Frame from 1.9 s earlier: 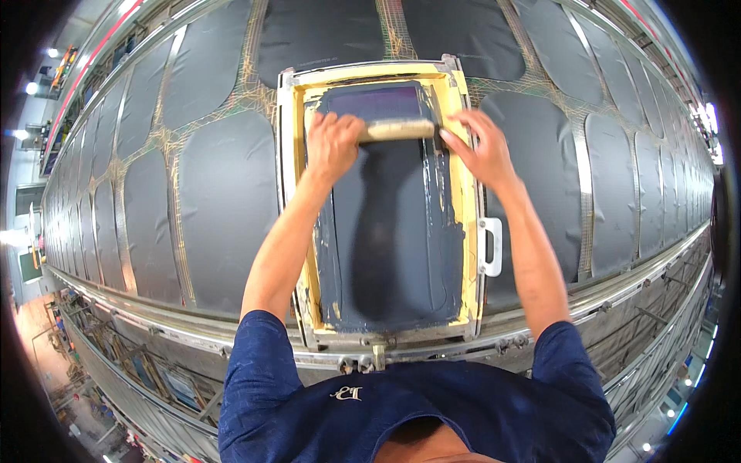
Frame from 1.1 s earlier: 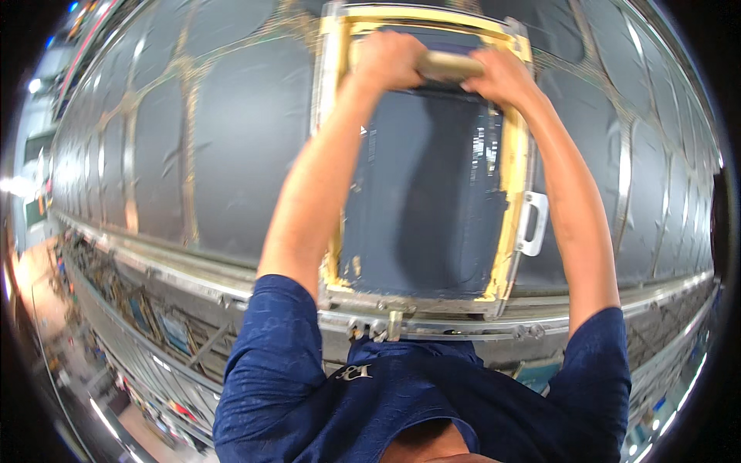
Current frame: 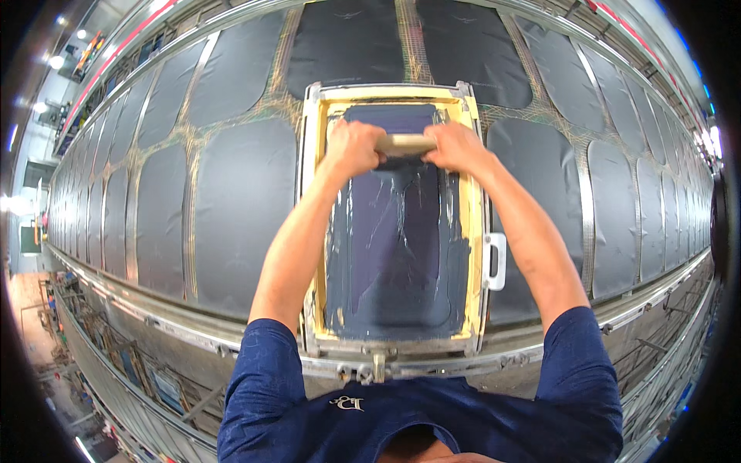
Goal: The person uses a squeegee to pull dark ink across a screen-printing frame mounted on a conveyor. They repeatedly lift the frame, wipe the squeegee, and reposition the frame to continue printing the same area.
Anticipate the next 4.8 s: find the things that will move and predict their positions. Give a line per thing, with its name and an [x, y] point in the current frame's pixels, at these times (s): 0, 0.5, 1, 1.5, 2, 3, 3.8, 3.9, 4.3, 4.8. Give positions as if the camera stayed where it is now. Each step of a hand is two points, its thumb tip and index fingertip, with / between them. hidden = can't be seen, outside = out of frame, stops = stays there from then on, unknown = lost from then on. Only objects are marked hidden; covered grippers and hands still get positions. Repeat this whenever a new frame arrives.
wooden squeegee: [405, 146] [394, 94] [408, 251] [408, 311] [352, 308] [244, 258] [260, 113] [258, 126] [253, 265] [248, 215]
yellow-edged screen-printing frame: [396, 214] [396, 214] [396, 214] [396, 198] [354, 192] [267, 219] stops
left hand: [379, 158]/[378, 146] [376, 109]/[374, 93] [380, 257]/[379, 250] [376, 311]/[378, 309] [324, 313]/[326, 308] [221, 259]/[225, 254] [244, 130]/[246, 114] [242, 143]/[243, 127] [236, 271]/[233, 265] [231, 224]/[227, 217]
right hand: [426, 158]/[431, 146] [418, 108]/[416, 95] [428, 259]/[433, 251] [498, 212]/[505, 207] [458, 202]/[463, 202] [334, 227]/[345, 230] [272, 126]/[279, 110] [271, 139]/[277, 123] [269, 276]/[271, 266] [263, 227]/[269, 215]

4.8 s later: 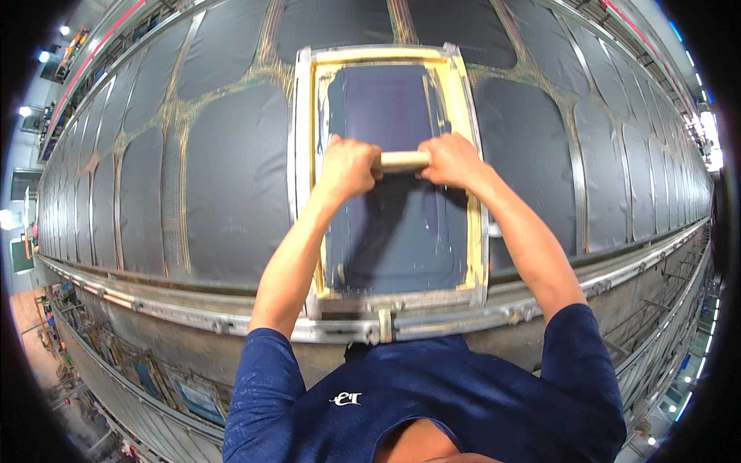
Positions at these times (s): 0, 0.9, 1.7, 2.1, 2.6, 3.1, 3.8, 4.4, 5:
wooden squeegee: [401, 162] [394, 86] [411, 262] [381, 266] [246, 275] [246, 277] [248, 74] [243, 158] [248, 222]
yellow-edged screen-printing frame: [390, 176] [390, 176] [389, 163] [373, 156] [257, 172] [266, 182] stops
left hand: [373, 174]/[370, 165] [371, 101]/[370, 84] [380, 264]/[380, 263] [348, 272]/[350, 270] [229, 282]/[228, 278] [230, 270]/[232, 264] [233, 92]/[233, 79] [228, 173]/[227, 158] [229, 230]/[226, 221]
right hand: [420, 176]/[425, 163] [412, 102]/[416, 89] [495, 167]/[499, 171] [479, 155]/[482, 164] [331, 166]/[340, 173] [339, 178]/[349, 183] [259, 81]/[265, 68] [259, 166]/[263, 153] [264, 227]/[268, 218]

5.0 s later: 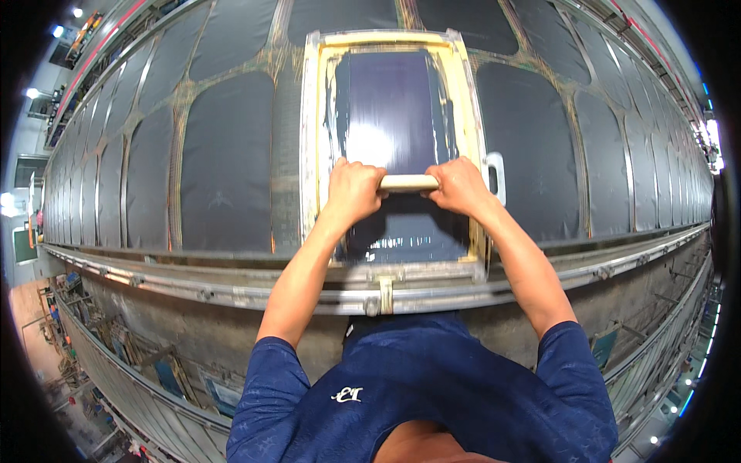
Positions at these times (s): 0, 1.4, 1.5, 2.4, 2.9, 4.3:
wooden squeegee: [408, 184] [410, 226] [409, 228] [304, 235] [239, 266] [238, 83]
yellow-edged screen-printing frame: [390, 147] [390, 147] [390, 147] [311, 144] [246, 161] [244, 164]
left hand: [380, 192]/[377, 182] [382, 233]/[379, 229] [382, 234]/[378, 231] [284, 244]/[284, 234] [220, 272]/[221, 261] [224, 99]/[227, 82]
right hand: [426, 190]/[431, 181] [428, 234]/[435, 221] [427, 235]/[433, 219] [404, 137]/[408, 143] [318, 149]/[327, 148] [251, 91]/[258, 79]

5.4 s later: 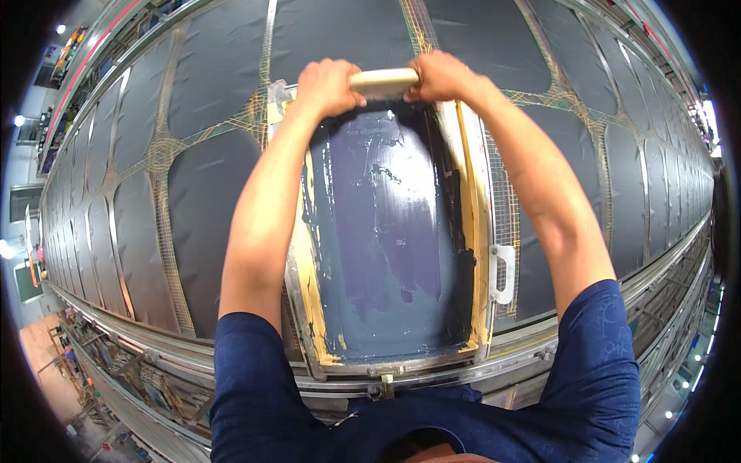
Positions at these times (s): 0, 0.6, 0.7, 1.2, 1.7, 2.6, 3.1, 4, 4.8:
wooden squeegee: [383, 83] [392, 121] [397, 161] [403, 323] [400, 336] [262, 359] [231, 184] [232, 139] [244, 264]
yellow-edged screen-printing frame: [388, 218] [388, 218] [388, 218] [388, 218] [392, 214] [257, 235] stops
left hand: [360, 105]/[355, 80] [368, 142]/[365, 114] [371, 181]/[370, 154] [378, 329]/[381, 322] [364, 339]/[369, 334] [243, 361]/[246, 352] [209, 197]/[212, 181] [217, 165]/[216, 142] [226, 276]/[223, 260]
right hand: [409, 101]/[410, 84] [419, 139]/[422, 123] [421, 177]/[424, 158] [441, 310]/[448, 287] [515, 217]/[517, 217] [340, 244]/[348, 237] [290, 203]/[305, 177] [253, 153]/[258, 133] [267, 273]/[270, 260]

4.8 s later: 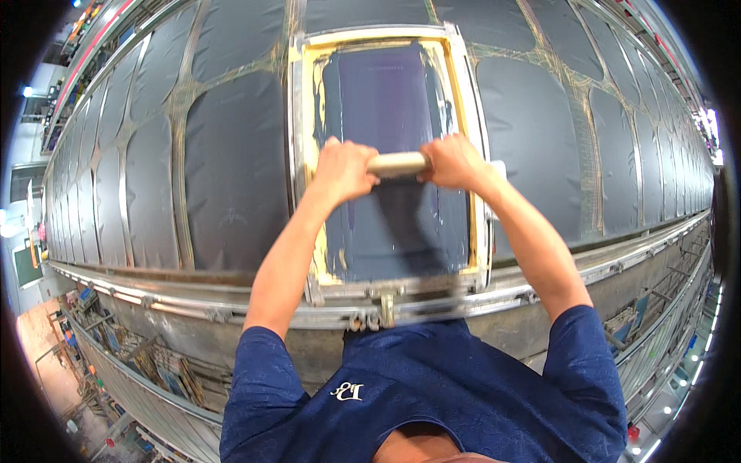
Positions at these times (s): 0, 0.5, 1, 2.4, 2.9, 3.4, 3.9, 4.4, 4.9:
wooden squeegee: [398, 166] [382, 29] [390, 84] [257, 251] [249, 280] [235, 111] [242, 59] [250, 196] [240, 152]
yellow-edged screen-printing frame: [390, 156] [390, 156] [390, 156] [269, 150] [262, 164] stops
left hand: [374, 178]/[370, 162] [361, 45]/[360, 28] [370, 103]/[367, 84] [250, 260]/[246, 253] [228, 285]/[231, 274] [213, 125]/[216, 112] [224, 76]/[227, 61] [231, 205]/[228, 201] [222, 165]/[220, 157]
right hand: [424, 175]/[428, 162] [406, 43]/[407, 32] [415, 101]/[415, 86] [359, 150]/[365, 150] [332, 158]/[339, 158] [253, 109]/[267, 83] [261, 63]/[264, 52] [272, 200]/[272, 190] [263, 154]/[266, 147]

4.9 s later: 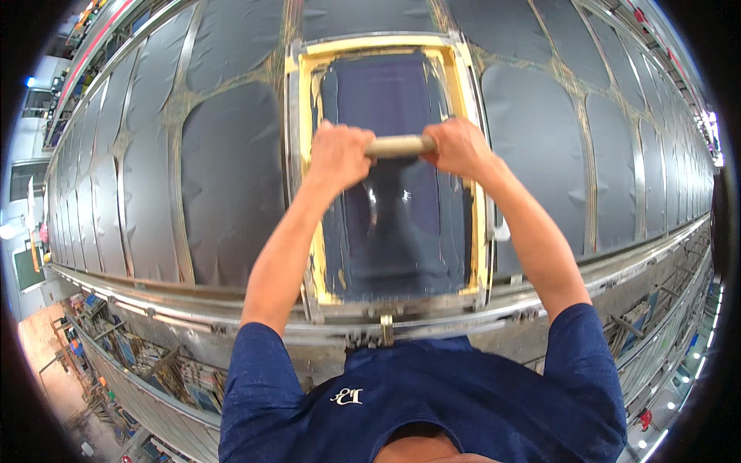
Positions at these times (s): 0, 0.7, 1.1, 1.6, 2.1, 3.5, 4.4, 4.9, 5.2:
wooden squeegee: [398, 148] [388, 55] [407, 211] [413, 269] [306, 266] [229, 68] [250, 263] [231, 110] [235, 66]
yellow-edged screen-printing frame: [390, 168] [390, 168] [390, 168] [395, 162] [307, 162] [259, 182] stops
left hand: [369, 160]/[365, 150] [365, 72]/[360, 55] [379, 223]/[374, 215] [378, 274]/[380, 269] [280, 278]/[284, 267] [215, 87]/[216, 74] [234, 264]/[231, 259] [214, 126]/[212, 116] [221, 84]/[223, 69]
right hand: [428, 155]/[433, 148] [412, 69]/[411, 55] [431, 219]/[436, 208] [499, 163]/[507, 164] [407, 159]/[412, 162] [239, 74]/[249, 56] [270, 265]/[271, 257] [252, 115]/[257, 103] [256, 72]/[262, 60]

